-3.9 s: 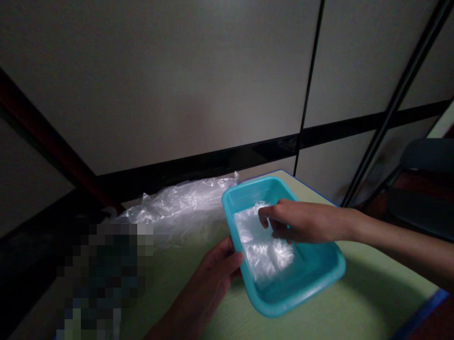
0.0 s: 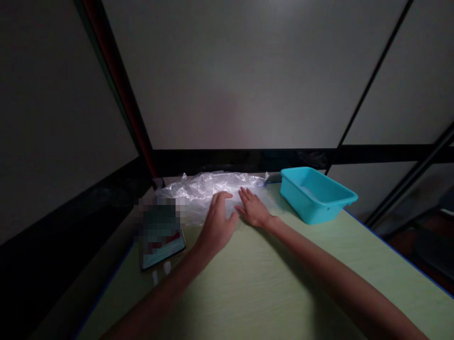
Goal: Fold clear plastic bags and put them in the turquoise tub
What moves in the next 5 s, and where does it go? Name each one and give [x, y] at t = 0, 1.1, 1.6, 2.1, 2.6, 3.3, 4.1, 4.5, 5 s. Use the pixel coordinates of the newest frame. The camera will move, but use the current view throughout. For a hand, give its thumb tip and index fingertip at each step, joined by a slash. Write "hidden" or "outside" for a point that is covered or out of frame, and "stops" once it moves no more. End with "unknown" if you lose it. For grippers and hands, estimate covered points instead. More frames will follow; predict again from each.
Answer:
large clear plastic bag: [245, 210] [254, 264] [249, 273] [264, 268] [267, 270] [267, 270] [268, 268] [268, 269] [267, 272]
left hand: [237, 207]/[234, 197] [227, 256]/[229, 234] [236, 263]/[244, 254] [217, 251]/[222, 252] [213, 244]/[217, 242] [247, 278]/[255, 250] [245, 268]/[249, 244] [240, 256]/[238, 233] [230, 241]/[240, 243]
right hand: [236, 208]/[238, 193] [262, 284]/[253, 262] [259, 305]/[242, 267] [273, 297]/[261, 286] [261, 314]/[241, 297] outside/[225, 316] outside/[226, 321] outside/[251, 335] [268, 337]/outside

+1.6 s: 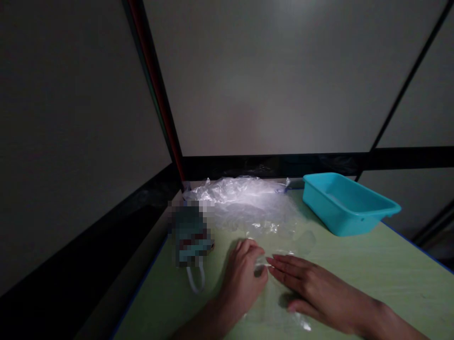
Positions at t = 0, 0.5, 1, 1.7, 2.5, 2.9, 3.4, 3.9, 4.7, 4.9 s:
large clear plastic bag: [273, 279] [290, 276] [293, 277] [294, 278] [294, 276] [294, 277] [294, 280] [299, 286] [307, 294] [303, 286]
left hand: [259, 267]/[267, 259] [240, 253]/[246, 254] [237, 246]/[241, 244] [271, 284]/[279, 256] [269, 274]/[272, 249] [264, 261]/[260, 237] [254, 243]/[264, 246] [244, 228]/[269, 246] [250, 237]/[252, 228] [251, 237]/[256, 230]
right hand: [286, 314]/[266, 272] [301, 306]/[287, 294] [288, 323]/[266, 302] outside/[252, 318] outside/[253, 324] outside outside unknown

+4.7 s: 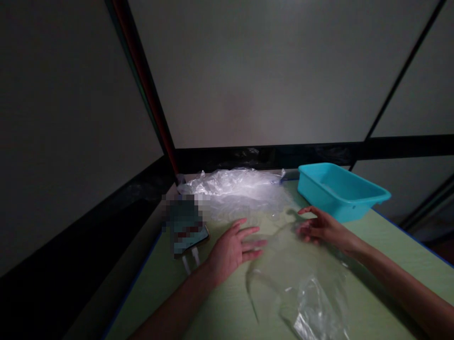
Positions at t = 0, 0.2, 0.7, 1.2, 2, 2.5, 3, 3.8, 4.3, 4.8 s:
large clear plastic bag: [299, 279] [296, 271] [292, 265] [291, 278] [286, 276] [286, 284] [288, 285] [293, 281] [293, 273] [270, 276]
left hand: [245, 227]/[247, 219] [245, 227]/[251, 221] [236, 223]/[252, 216] [249, 240]/[251, 231] [247, 252]/[255, 236] [262, 256]/[266, 231] [269, 269]/[265, 237] [262, 259]/[261, 234] [282, 275]/[297, 276] unknown
right hand: [300, 228]/[301, 216] [300, 222]/[303, 214] [304, 222]/[305, 213] [306, 227]/[297, 215] [284, 256]/[275, 226] [278, 286]/[261, 242] [282, 288]/[265, 244] [302, 230]/[307, 238] [295, 225]/[296, 216] [315, 326]/[290, 319]

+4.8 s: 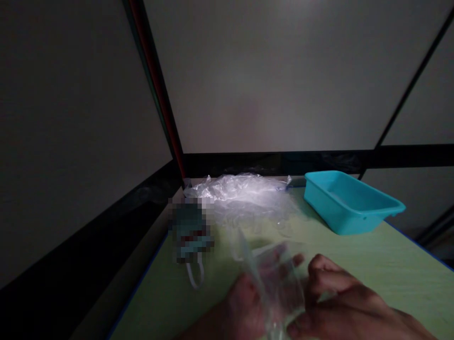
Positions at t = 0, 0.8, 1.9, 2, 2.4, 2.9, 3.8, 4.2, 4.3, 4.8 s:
large clear plastic bag: [275, 288] [280, 280] [291, 295] [291, 295] [291, 295] [291, 296] [290, 291] [289, 290] [290, 290] [292, 287]
right hand: outside/[298, 337] [332, 254]/[300, 247] [309, 287]/[296, 242] [297, 279]/[284, 237] [278, 303]/[261, 251] [280, 301]/[263, 251] [309, 283]/[297, 242] [284, 307]/[270, 251] [283, 306]/[269, 252] [307, 279]/[297, 239]

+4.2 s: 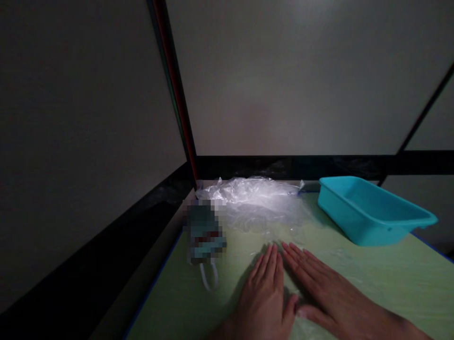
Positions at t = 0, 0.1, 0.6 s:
right hand: [300, 318]/[284, 257] [298, 316]/[282, 258] [324, 290]/[311, 246]

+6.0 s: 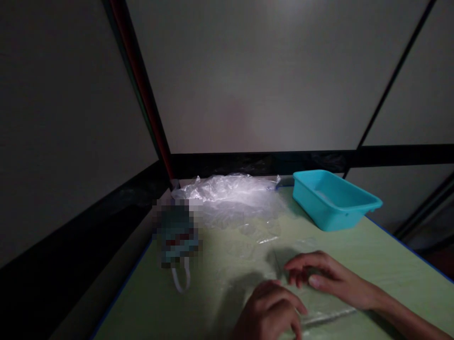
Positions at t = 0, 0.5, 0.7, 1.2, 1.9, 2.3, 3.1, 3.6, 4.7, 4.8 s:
large clear plastic bag: [287, 288] [289, 291] [294, 290] [281, 283] [279, 278] [275, 306] [271, 302] [269, 303] [276, 302] [276, 302]
right hand: [310, 282]/[288, 273] [312, 294]/[289, 262] [314, 285]/[306, 277] [327, 309]/[323, 316] [301, 273]/[284, 255] [302, 301]/[279, 272] [298, 311]/[273, 274] [297, 307]/[272, 274] [290, 289]/[274, 245] [288, 297]/[272, 248]

